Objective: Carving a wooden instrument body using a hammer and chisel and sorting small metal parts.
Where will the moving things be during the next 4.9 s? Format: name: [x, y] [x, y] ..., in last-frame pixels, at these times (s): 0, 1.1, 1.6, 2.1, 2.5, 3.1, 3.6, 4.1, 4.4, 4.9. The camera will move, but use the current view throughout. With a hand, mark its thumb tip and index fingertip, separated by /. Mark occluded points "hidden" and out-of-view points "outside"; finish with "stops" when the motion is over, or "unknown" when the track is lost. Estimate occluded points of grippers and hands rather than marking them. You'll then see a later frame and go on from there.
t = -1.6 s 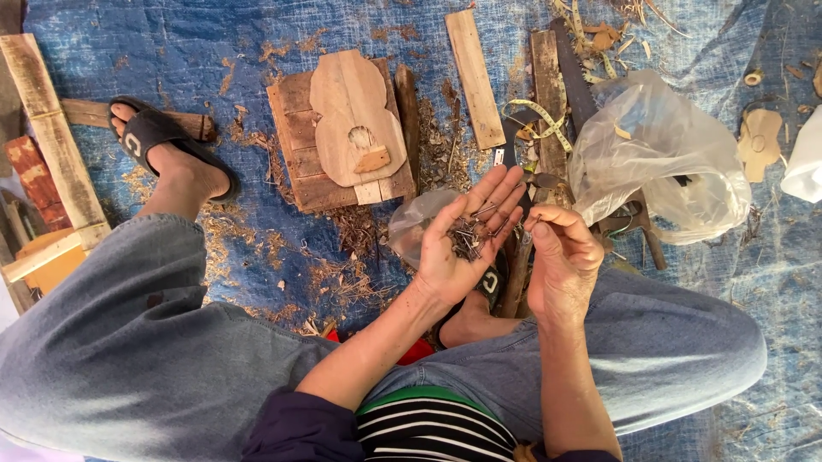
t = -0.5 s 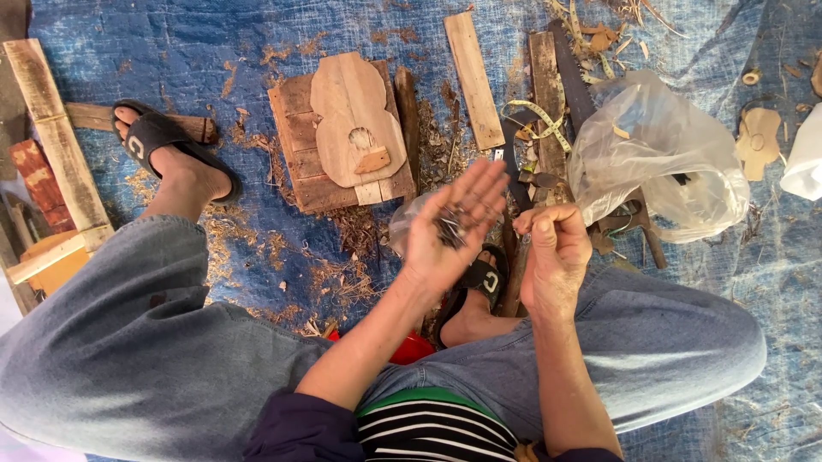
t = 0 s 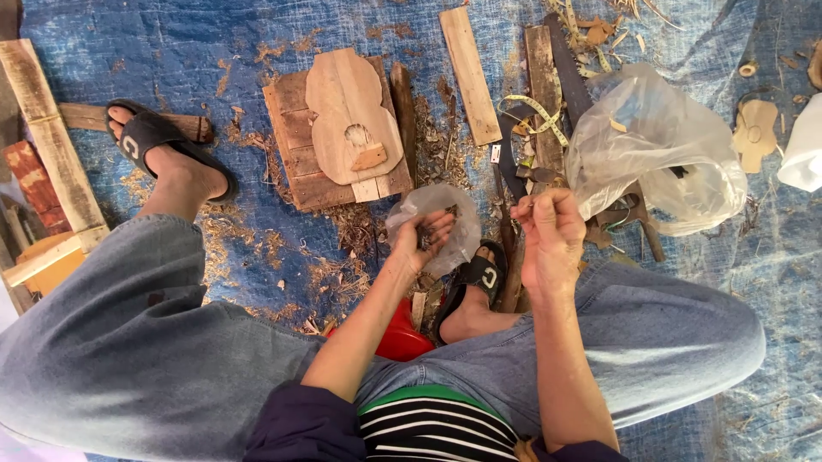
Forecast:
small clear plastic bag: [434, 226] [438, 216] [502, 212] [719, 266] [684, 254] [614, 213] stops
left hand: [426, 215]/[445, 212] [439, 211]/[438, 201] [501, 226]/[514, 217] [384, 177]/[378, 163] [354, 175]/[350, 164] [363, 169]/[357, 160] [362, 171]/[351, 161] [368, 163]/[363, 157] stops
right hand: [548, 194]/[538, 203] [477, 199]/[472, 209] [567, 186]/[566, 185] outside [739, 270]/[740, 268] [486, 124]/[485, 121] [365, 153]/[364, 151] [370, 154]/[368, 154] [372, 156]/[366, 153] [386, 154]/[370, 143]

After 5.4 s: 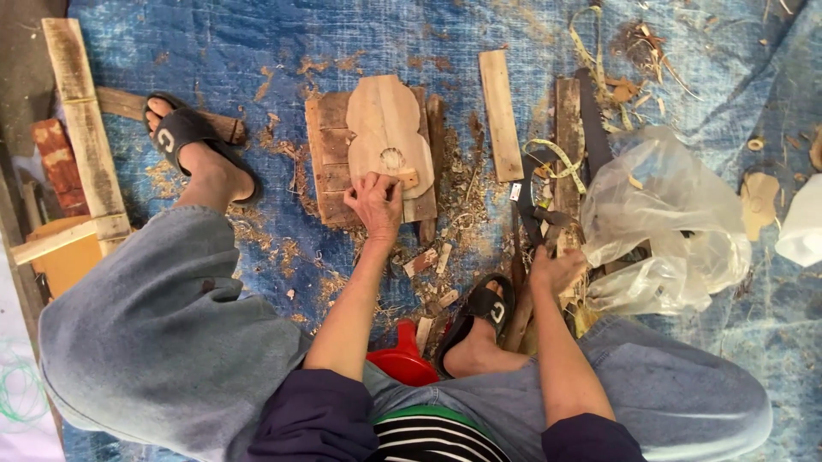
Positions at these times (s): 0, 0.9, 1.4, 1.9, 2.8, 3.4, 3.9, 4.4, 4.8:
claw hammer with wooden handle: [542, 259] [523, 228] [472, 234] [462, 224] [470, 211] [462, 220] [455, 226] stops
right hand: [543, 248]/[568, 252] [503, 222]/[522, 211] [438, 219]/[452, 207] [433, 212]/[443, 202] [447, 200]/[456, 194] [437, 209]/[447, 203] [425, 213]/[438, 206] stops

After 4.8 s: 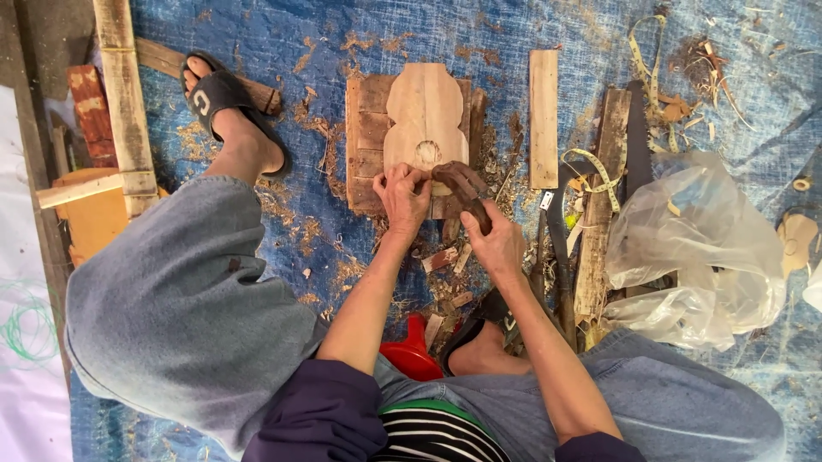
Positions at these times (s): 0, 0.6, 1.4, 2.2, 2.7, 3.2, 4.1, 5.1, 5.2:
claw hammer with wooden handle: [489, 231] [493, 226] [491, 232] [492, 231] [490, 231] [489, 230] [494, 234] [496, 223] [508, 227]
right hand: [462, 215]/[470, 208] [469, 212]/[475, 208] [467, 217]/[474, 217] [469, 215]/[478, 212] [462, 215]/[469, 210] [463, 213]/[469, 214] [472, 217]/[483, 212] [474, 207]/[479, 203] [483, 207]/[492, 198]

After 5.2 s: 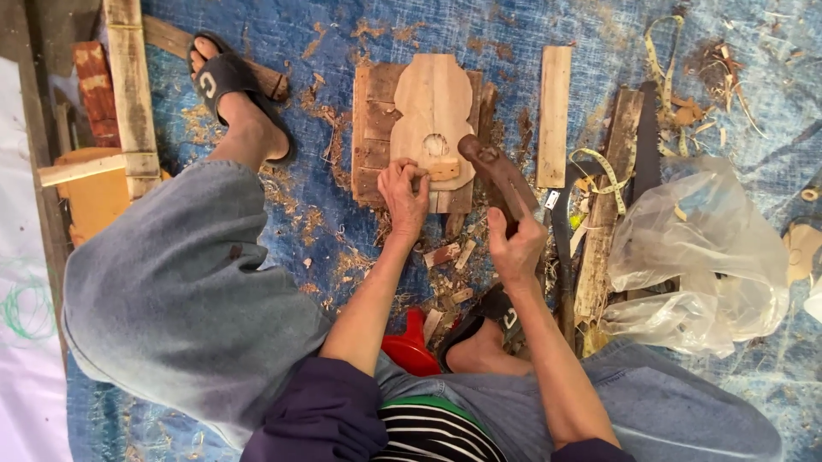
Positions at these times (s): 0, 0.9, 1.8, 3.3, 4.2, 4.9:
guitar-shaped wooden board: [433, 121] [433, 121] [433, 121] [433, 121] [433, 121] [457, 139]
small wooden bridge block: [441, 169] [440, 170] [439, 171] [431, 171] [441, 170] [486, 177]
claw hammer with wooden handle: [514, 225] [501, 227] [482, 252] [496, 228] [521, 223] [507, 266]
left hand: [428, 178]/[423, 177] [432, 178]/[429, 168] [427, 181]/[426, 176] [424, 181]/[422, 177] [405, 165]/[376, 147] [430, 167]/[423, 162]
right hand: [490, 204]/[499, 195] [488, 208]/[487, 211] [491, 213]/[468, 228] [468, 205]/[478, 209] [508, 204]/[507, 218] [504, 252]/[509, 254]

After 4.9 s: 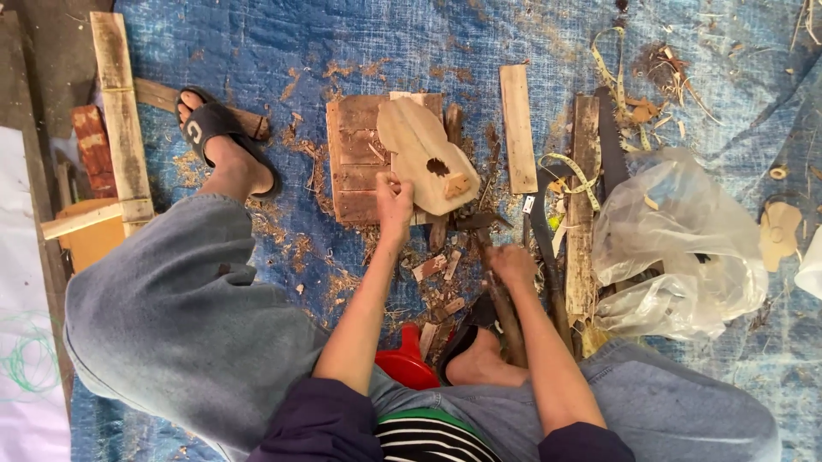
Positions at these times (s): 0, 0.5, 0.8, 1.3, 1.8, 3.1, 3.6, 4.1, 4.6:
guitar-shaped wooden board: [425, 154] [399, 185] [404, 179] [406, 162] [405, 163] [398, 161] [410, 165] [396, 168] [404, 135]
small wooden bridge block: [457, 186] [415, 209] [419, 195] hidden hidden hidden hidden hidden hidden
claw hammer with wooden handle: [495, 272] hidden hidden hidden [493, 266] [511, 228] [533, 237] [514, 236] [511, 232]
left hand: [404, 183]/[397, 179] [363, 177]/[365, 168] [365, 146]/[368, 140] [423, 166]/[393, 145] [420, 168]/[399, 127] [404, 154]/[405, 164] [419, 162]/[417, 168] [397, 165]/[402, 174] [407, 171]/[387, 130]
right hand: [490, 258]/[495, 260] [417, 212]/[418, 204] [421, 189]/[420, 190] [446, 182]/[441, 173] [479, 261]/[491, 259] [477, 205]/[490, 190] [484, 199]/[496, 180] [475, 206]/[482, 188] [476, 202]/[483, 183]

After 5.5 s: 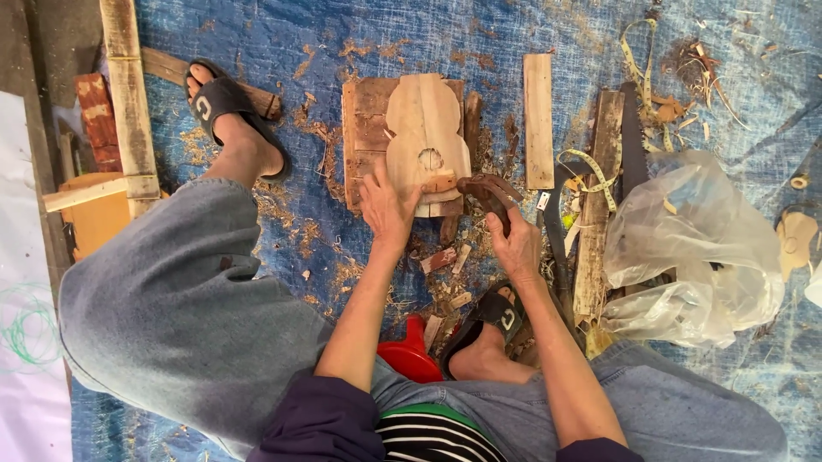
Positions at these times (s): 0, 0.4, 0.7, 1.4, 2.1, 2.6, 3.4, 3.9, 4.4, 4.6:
claw hammer with wooden handle: [510, 237] [508, 239] [523, 244] [525, 261] [525, 261] [525, 261] [525, 261] [516, 270] hidden hidden
left hand: [420, 190]/[381, 158] [436, 192]/[436, 180] [432, 189]/[436, 178] [413, 179]/[382, 159] [424, 193]/[420, 185] [425, 195]/[424, 192] [424, 193]/[424, 191] [425, 194]/[425, 192] [420, 191]/[415, 186] [420, 202]/[388, 200]
right hand: [490, 214]/[498, 203] [486, 217]/[491, 215] [514, 214]/[505, 231] [500, 212]/[510, 200] [437, 193]/[442, 181] [434, 191]/[439, 182] [427, 190]/[438, 177] [519, 245]/[534, 252] [476, 185]/[474, 170] [436, 214]/[431, 171]

